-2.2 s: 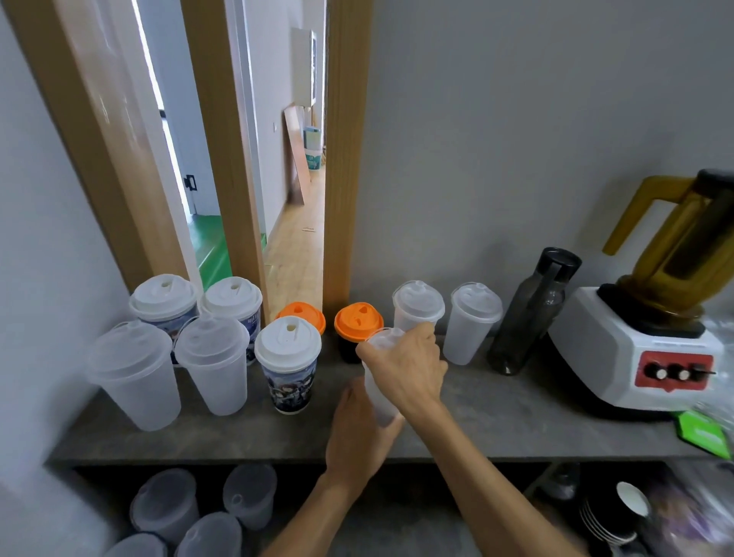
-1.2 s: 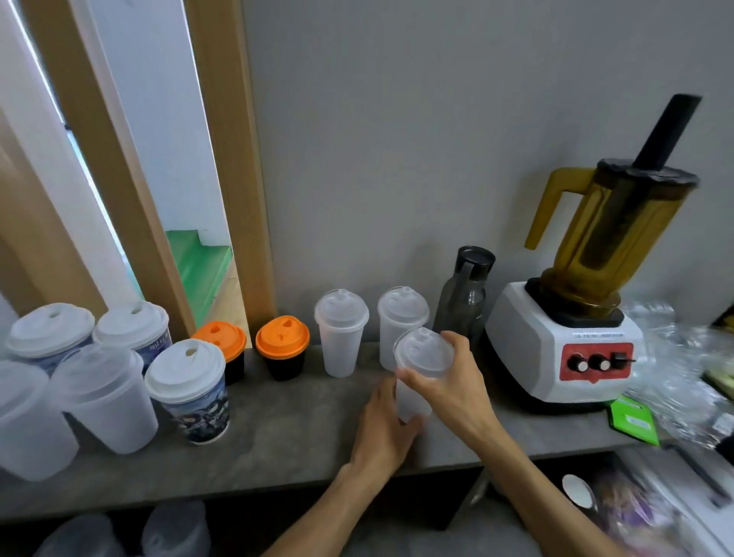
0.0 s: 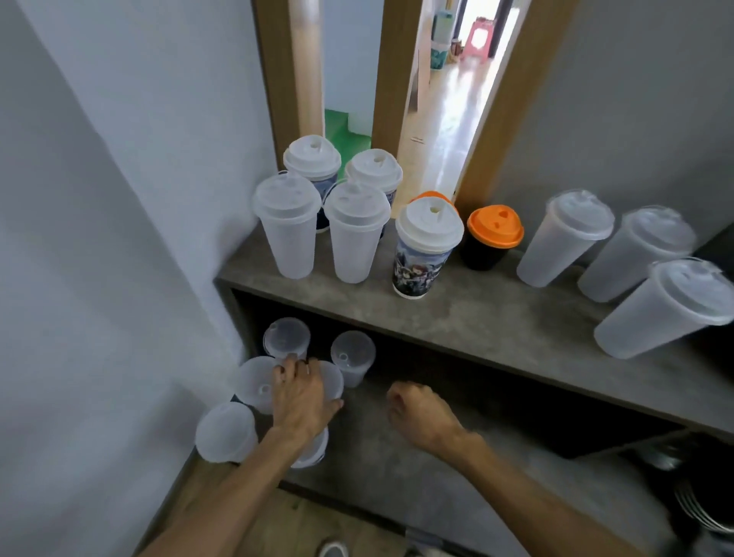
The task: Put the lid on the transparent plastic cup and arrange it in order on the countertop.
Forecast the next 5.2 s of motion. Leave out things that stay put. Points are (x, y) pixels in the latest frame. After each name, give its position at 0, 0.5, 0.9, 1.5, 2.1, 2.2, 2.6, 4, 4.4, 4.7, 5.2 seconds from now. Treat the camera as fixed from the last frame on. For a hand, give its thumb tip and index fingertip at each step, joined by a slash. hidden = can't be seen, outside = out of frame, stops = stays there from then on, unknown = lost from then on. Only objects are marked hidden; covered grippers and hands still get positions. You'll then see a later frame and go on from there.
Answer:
translucent plastic cup with lid: (323, 384) (413, 349) (529, 279) (534, 287) (534, 289) (534, 289) (532, 289) (530, 283) (526, 277) (521, 283) (526, 281)
left hand: (344, 398)/(312, 362) (439, 390)/(409, 298) (576, 310)/(522, 220) (565, 316)/(531, 252) stops
right hand: (388, 406)/(390, 404) (432, 407)/(439, 344) (502, 324)/(516, 307) (602, 248)/(576, 249) (565, 245)/(553, 251) (578, 255)/(558, 252) (585, 271)/(568, 255) (514, 271)/(578, 248) (514, 263)/(574, 250) (514, 248)/(564, 249) (523, 244)/(576, 242)

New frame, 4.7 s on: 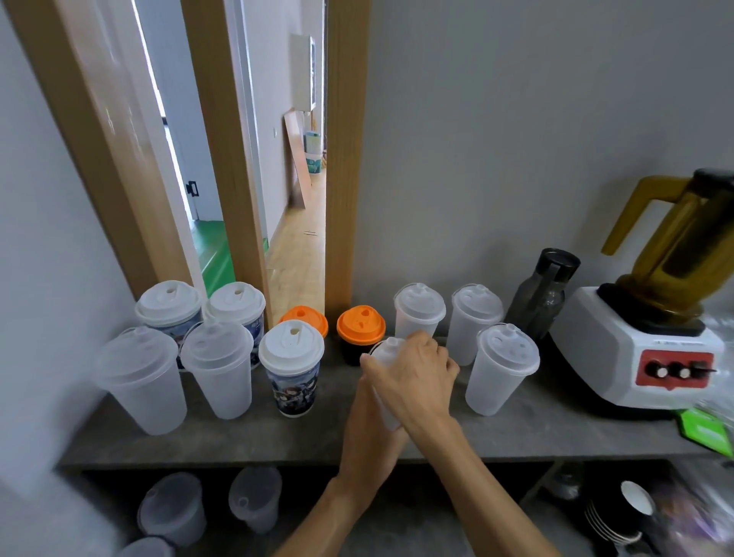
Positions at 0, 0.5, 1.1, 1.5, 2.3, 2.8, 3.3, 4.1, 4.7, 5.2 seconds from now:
translucent plastic cup with lid: (387, 377) (393, 371) (436, 360) stops
translucent plastic cup with lid: hidden hidden hidden outside (283, 521) (365, 389) (367, 384) (364, 397) stops
right hand: (366, 351)/(410, 340) (370, 349)/(415, 332) (444, 409)/(448, 414) (315, 542)/(312, 545) outside/(285, 514) (340, 437)/(363, 410) (394, 428)/(383, 385) (347, 410)/(380, 350) (345, 417)/(381, 359) (358, 406)/(392, 360)

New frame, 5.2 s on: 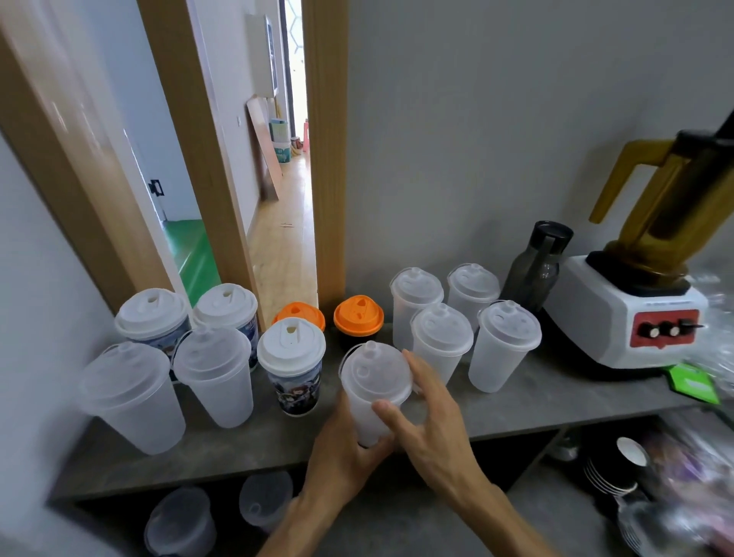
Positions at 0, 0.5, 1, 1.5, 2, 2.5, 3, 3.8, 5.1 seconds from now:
translucent plastic cup with lid: (375, 389) (374, 387) (376, 387) (378, 387) (380, 388) (373, 386) (366, 384) (561, 337) (565, 343)
left hand: (407, 427)/(376, 375) (407, 423)/(381, 372) (395, 431)/(374, 383) (399, 428)/(373, 379) (396, 430)/(367, 384) (395, 428)/(368, 380) (386, 433)/(366, 387) (417, 441)/(410, 423) (263, 518)/(250, 488)
right hand: (372, 400)/(398, 350) (355, 398)/(400, 342) (411, 362)/(398, 348) (379, 401)/(396, 350) (355, 404)/(392, 346) (345, 377)/(394, 336) (341, 367)/(388, 342) (573, 326)/(595, 302) (286, 515)/(291, 465)

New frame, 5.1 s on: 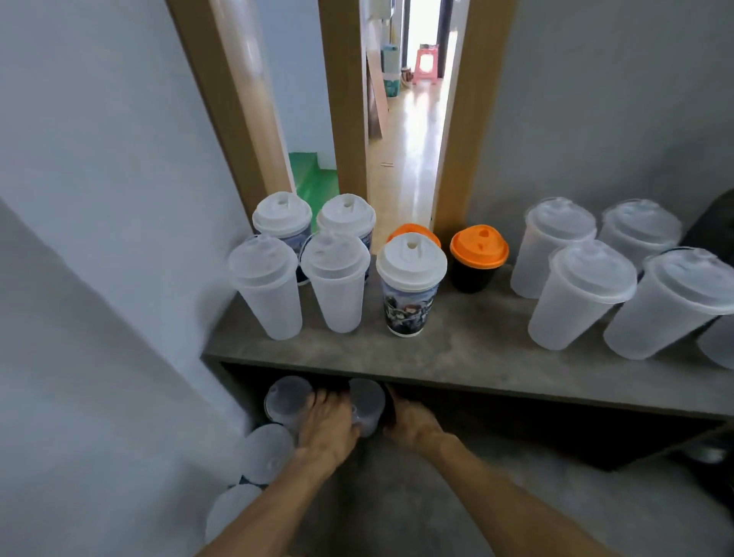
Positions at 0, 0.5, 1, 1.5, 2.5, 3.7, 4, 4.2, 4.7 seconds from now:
translucent plastic cup with lid: (366, 405) (379, 443) (497, 315) (500, 319) (504, 317) (501, 316) (502, 316) (503, 315) (499, 310)
left hand: (359, 418)/(348, 391) (388, 481)/(373, 406) (550, 326)/(488, 233) (523, 322)/(524, 249) (549, 336)/(507, 280) (477, 295)/(484, 267) (495, 304)/(483, 266) (517, 317)/(489, 271) (558, 326)/(500, 270)
right hand: (378, 423)/(385, 382) (411, 461)/(405, 422) (469, 384)/(503, 331) (477, 375)/(493, 311) (470, 363)/(501, 303) (472, 354)/(507, 294) (473, 349)/(509, 299) (473, 348)/(507, 299) (473, 351)/(499, 309)

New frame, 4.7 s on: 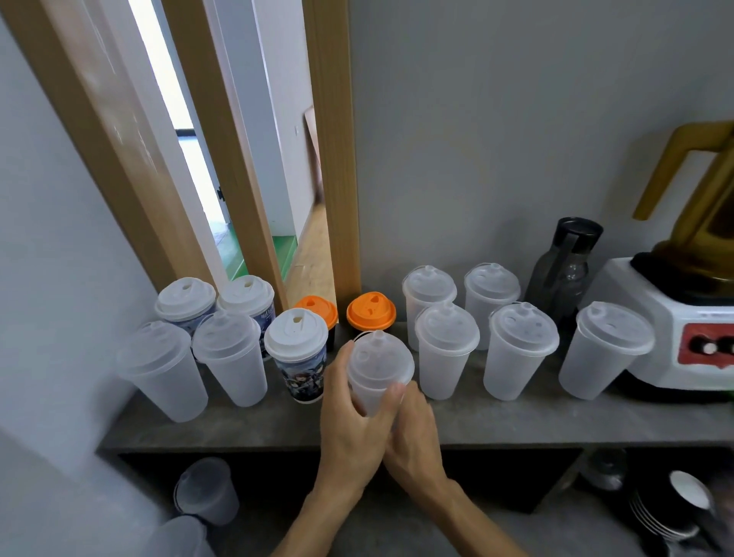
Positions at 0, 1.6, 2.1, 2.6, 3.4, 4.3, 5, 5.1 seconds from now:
translucent plastic cup with lid: (380, 370) (374, 361) (377, 373) (378, 339) stops
translucent plastic cup with lid: (178, 539) (178, 539) (178, 539) (178, 539) (178, 539) (220, 535) (393, 400) (391, 402)
left hand: (403, 382)/(358, 338) (402, 418)/(397, 372) (404, 394)/(345, 336) (407, 347)/(358, 315) (218, 544)/(206, 535) outside/(209, 492) (398, 420)/(380, 352) (395, 424)/(375, 355)

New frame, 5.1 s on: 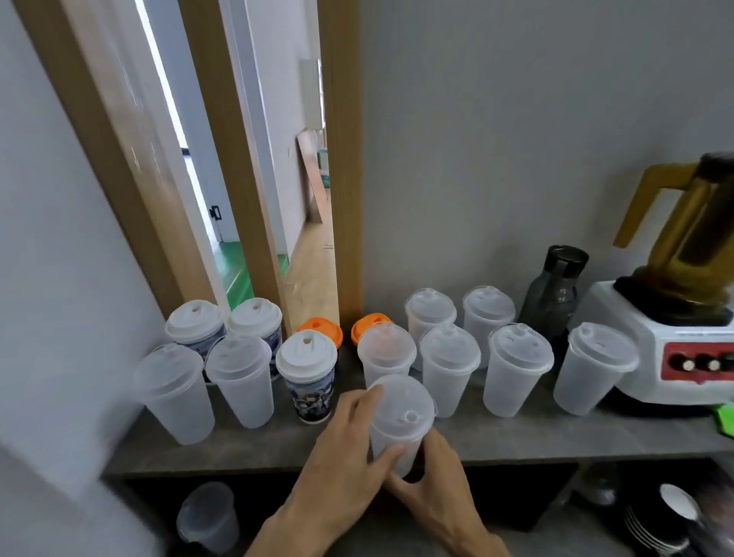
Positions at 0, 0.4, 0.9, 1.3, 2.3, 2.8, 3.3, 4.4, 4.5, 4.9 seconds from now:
translucent plastic cup with lid: (400, 420) (397, 418) (396, 418) (396, 420) (402, 412) (413, 414) (419, 423) (672, 413) (671, 408) (655, 407)
left hand: (407, 441)/(386, 375) (416, 427)/(380, 375) (414, 429)/(371, 389) (373, 411)/(376, 384) (436, 421)/(375, 381) (437, 434)/(418, 386) (451, 438)/(439, 402) (622, 336)/(620, 315) (604, 290)/(597, 263) (576, 267)/(571, 254)
right hand: (374, 468)/(398, 417) (371, 469)/(396, 419) (371, 462)/(395, 420) (374, 467)/(397, 420) (379, 450)/(395, 415) (378, 456)/(400, 413) (375, 466)/(403, 415) (623, 440)/(647, 425) (620, 437)/(644, 422) (616, 433)/(635, 430)

